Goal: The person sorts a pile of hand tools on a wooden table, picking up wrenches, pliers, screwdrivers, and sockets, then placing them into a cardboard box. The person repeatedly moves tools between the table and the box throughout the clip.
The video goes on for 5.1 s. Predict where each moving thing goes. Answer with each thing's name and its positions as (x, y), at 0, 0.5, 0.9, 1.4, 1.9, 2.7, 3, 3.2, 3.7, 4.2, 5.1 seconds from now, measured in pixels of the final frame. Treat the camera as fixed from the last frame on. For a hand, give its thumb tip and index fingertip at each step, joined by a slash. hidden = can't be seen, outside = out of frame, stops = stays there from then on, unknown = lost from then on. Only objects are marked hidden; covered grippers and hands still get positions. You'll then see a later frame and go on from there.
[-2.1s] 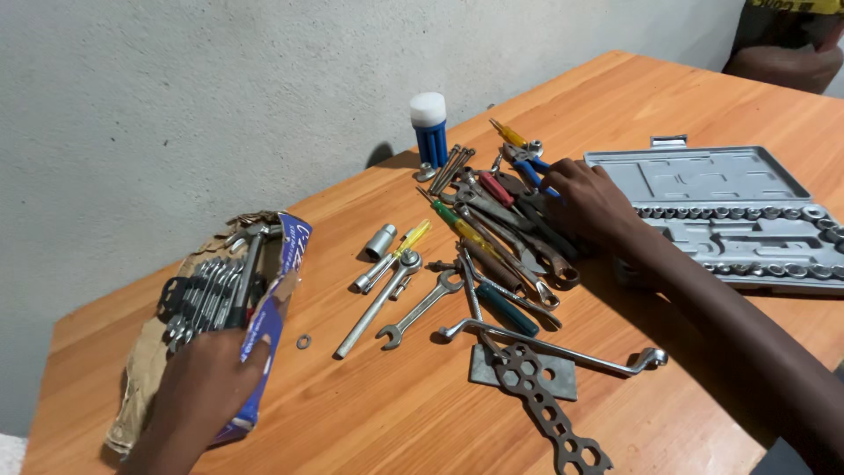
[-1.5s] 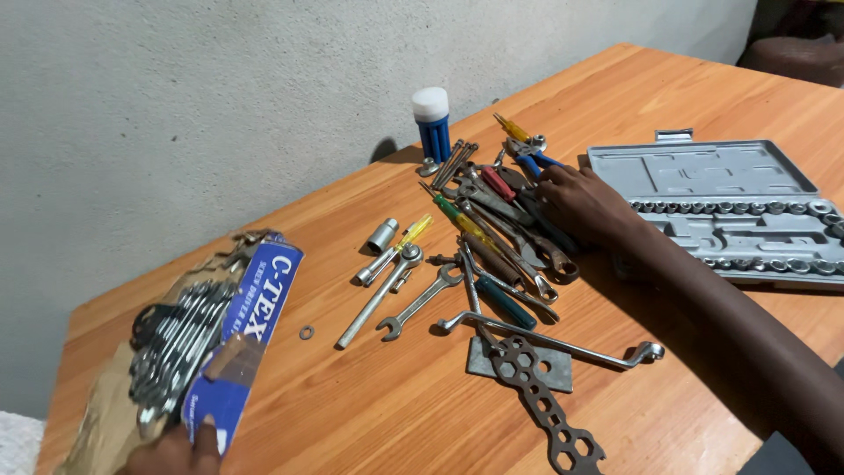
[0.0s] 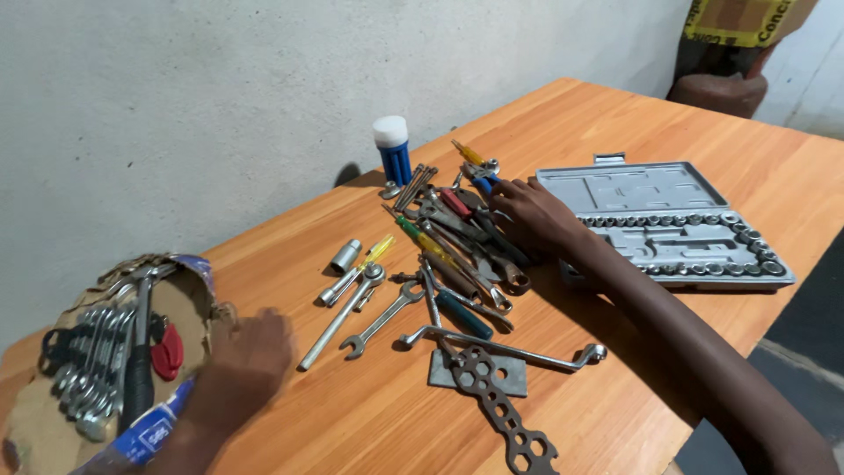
long chrome offset ring spanner: (501, 348) (507, 342) (450, 321) (428, 327) stops
large steel socket: (346, 256) (346, 256) (346, 256) (345, 254) (345, 252) (336, 248) (337, 246) (336, 246) (329, 243) (334, 242) (342, 244)
bunch of rusty ring spanners: (475, 259) (475, 259) (475, 259) (475, 259) (475, 259) (475, 259) (475, 259) (475, 259) (475, 259) (475, 259) (428, 248)
left hand: (289, 344)/(276, 328) (424, 333)/(432, 324) (374, 314)/(388, 297) (347, 265)/(366, 248) (342, 271)/(340, 238) (344, 257)/(332, 237) (344, 253)/(334, 236) (345, 254)/(333, 232) (330, 241)/(326, 236) (333, 241)/(330, 239) (338, 246)/(332, 236)
right hand: (498, 219)/(492, 205) (496, 211)/(497, 203) (491, 223)/(496, 200) (515, 202)/(517, 160) (555, 165)/(561, 120) (607, 152)/(627, 115) (591, 165)/(604, 129) (592, 166)/(604, 128) (587, 164)/(603, 129) (476, 243)/(476, 212) (429, 332)/(422, 265)

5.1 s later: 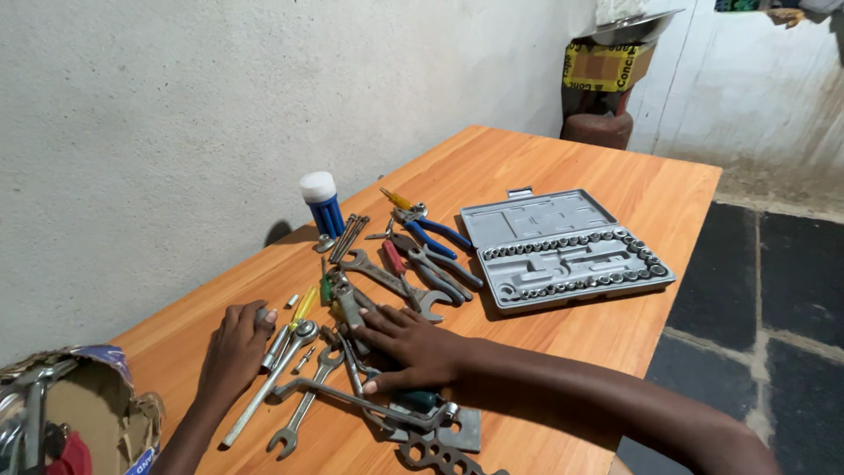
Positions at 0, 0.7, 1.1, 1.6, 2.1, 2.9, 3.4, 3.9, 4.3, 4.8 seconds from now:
large steel socket: (265, 318) (244, 321) (228, 331) (204, 347) (177, 365) stops
small chrome socket: (291, 302) (291, 302) (291, 302) (291, 302) (272, 287) (240, 262) (404, 309) (427, 260) (552, 197) (521, 281)
bunch of rusty ring spanners: (359, 306) (357, 305) (353, 306) (337, 307) (376, 289) (396, 298) stops
left hand: (269, 315)/(262, 305) (255, 309)/(238, 299) (235, 311)/(219, 321) (261, 307)/(254, 301) (249, 323)/(257, 317) (244, 271)/(240, 259) (396, 323)/(398, 310) (418, 276)/(410, 271) (453, 255)/(443, 232) (486, 295)/(486, 270)
right hand: (372, 390)/(359, 322) (368, 378)/(357, 327) (367, 381)/(357, 328) (372, 393)/(341, 360) (405, 330)/(398, 316) (436, 248)/(428, 244) (406, 333)/(410, 309) (422, 278)/(424, 260) (535, 210)/(543, 197) (512, 280)/(516, 271)

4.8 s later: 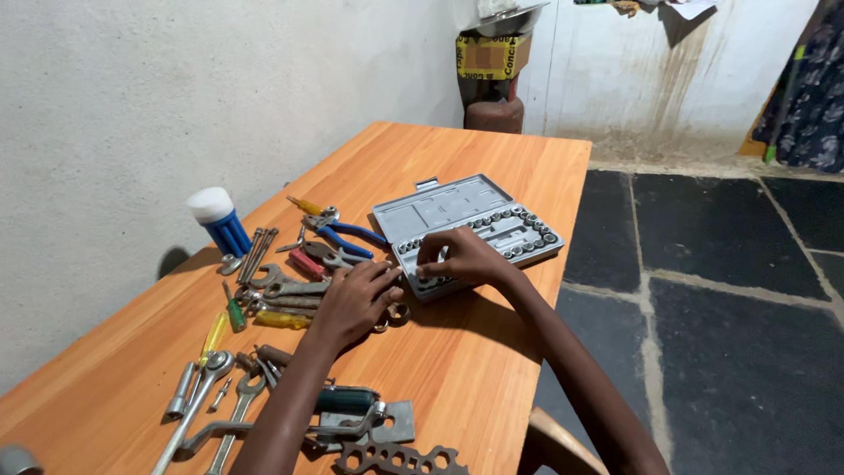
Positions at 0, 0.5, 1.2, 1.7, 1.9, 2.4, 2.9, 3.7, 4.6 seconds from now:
large yellow-handled screwdriver: (280, 319) (280, 319) (280, 319) (280, 319) (280, 319) (280, 319) (251, 329) (261, 354) (261, 354)
bunch of rusty ring spanners: (298, 306) (298, 306) (298, 306) (298, 306) (298, 306) (298, 306) (150, 344) (193, 354) (174, 360)
large dark open-ended wrench: (298, 286) (298, 286) (298, 286) (298, 286) (298, 286) (298, 286) (254, 290) (285, 287) (281, 287)
left hand: (398, 292)/(396, 267) (396, 295)/(390, 266) (392, 290)/(387, 271) (85, 206)/(146, 199) outside (35, 357)/(45, 378) (73, 359)/(82, 382) (93, 356)/(97, 375) (84, 361)/(97, 385)
right hand: (420, 274)/(423, 264) (428, 286)/(424, 276) (424, 293)/(420, 281) (415, 246)/(421, 257) (408, 255)/(421, 264) (356, 306)/(355, 294) (275, 340)/(259, 317) (307, 281)/(316, 280) (328, 332)/(330, 316)

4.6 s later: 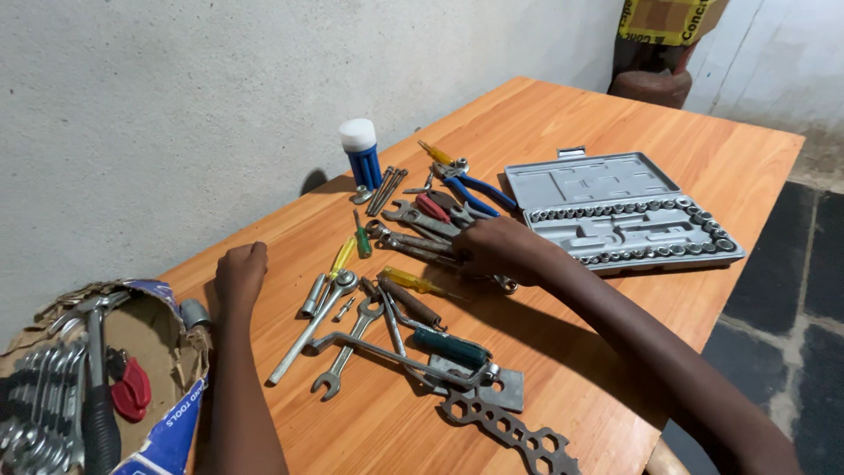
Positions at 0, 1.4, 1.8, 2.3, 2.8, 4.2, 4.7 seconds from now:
large yellow-handled screwdriver: (406, 280) (406, 280) (406, 280) (407, 258) (389, 260) (393, 276) (407, 282)
bunch of rusty ring spanners: (438, 253) (436, 243) (422, 241) (418, 240) (401, 236) (425, 288) (444, 289)
large dark open-ended wrench: (430, 224) (430, 224) (430, 224) (430, 224) (430, 224) (430, 224) (463, 242)
left hand: (259, 244)/(263, 266) (258, 244)/(256, 267) (257, 244)/(258, 269) (259, 244)/(261, 265) (262, 244)/(263, 266) (311, 223)/(305, 239) (465, 210)/(436, 186)
right hand: (463, 275)/(467, 260) (444, 262)/(453, 254) (421, 297)/(429, 259) (425, 273)/(420, 250) (420, 287)/(401, 253) (407, 272)/(405, 254) (472, 226)/(500, 208)

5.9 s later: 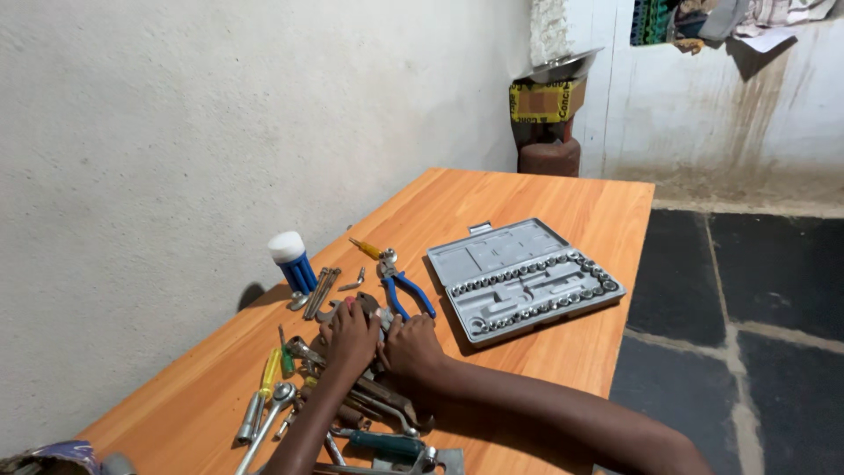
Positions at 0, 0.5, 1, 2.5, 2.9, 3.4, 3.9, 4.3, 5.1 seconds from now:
rusty coil spring: hidden hidden hidden (325, 417) (328, 408) (338, 376) (358, 326) (361, 307) (323, 303)
large dark open-ended wrench: (328, 315) (370, 370) (290, 370) stops
blue-handled pliers: (400, 285) (392, 289) (390, 287) (379, 301) stops
grey-handled pliers: (381, 318) (371, 346) stops
red-handled screwdriver: (351, 302) (350, 306) (346, 320) stops
left hand: (377, 316)/(358, 303) (374, 321)/(356, 308) (272, 268)/(276, 273) (113, 330)/(125, 332) (141, 325)/(148, 341) (241, 308)/(236, 316) (312, 349)/(305, 319) (319, 344)/(331, 345) (276, 314)/(273, 318)
right hand: (380, 342)/(401, 317) (399, 310)/(406, 313) (390, 326)/(411, 305) (357, 430)/(355, 412) (355, 419)/(360, 404) (355, 325)/(356, 334) (378, 275)/(376, 285) (392, 264)/(390, 271) (369, 298)/(373, 293)

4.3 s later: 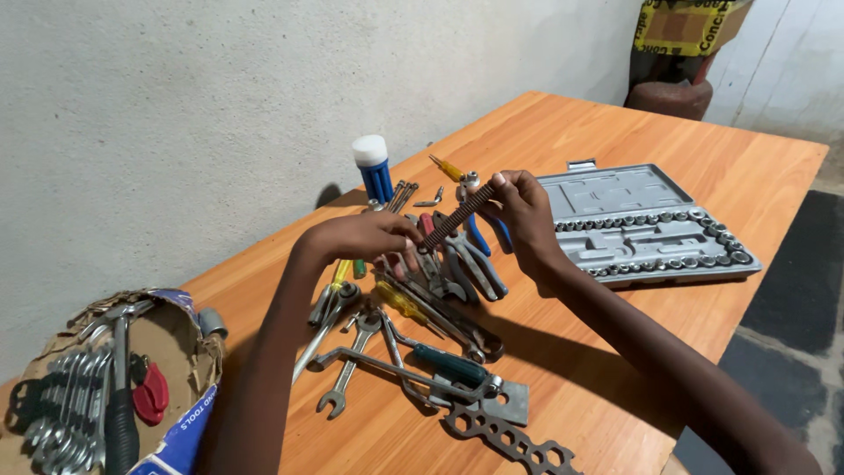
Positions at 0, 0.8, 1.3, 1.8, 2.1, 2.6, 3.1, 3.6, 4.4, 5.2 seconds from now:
torn cardboard box of tools: (116, 392) (116, 392) (116, 392) (116, 392) (116, 392) (116, 392) (60, 453) outside outside (87, 402)
rusty coil spring: (458, 216) (416, 207) (399, 243) (402, 237) (402, 246) (409, 269) (407, 276) (405, 271) (402, 262) (402, 262)
left hand: (411, 245)/(420, 249) (371, 209)/(367, 212) (364, 201)/(359, 211) (365, 208)/(361, 223) (373, 219)/(374, 230) (316, 281)/(311, 273) (229, 415)/(208, 395) outside outside outside
right hand: (501, 177)/(495, 185) (468, 209)/(472, 205) (438, 272)/(435, 265) (448, 266)/(444, 259) (447, 270)/(443, 263) (445, 266)/(445, 264) (443, 275)/(442, 271) (441, 278)/(444, 271) (233, 385)/(170, 374) (324, 360)/(283, 364)

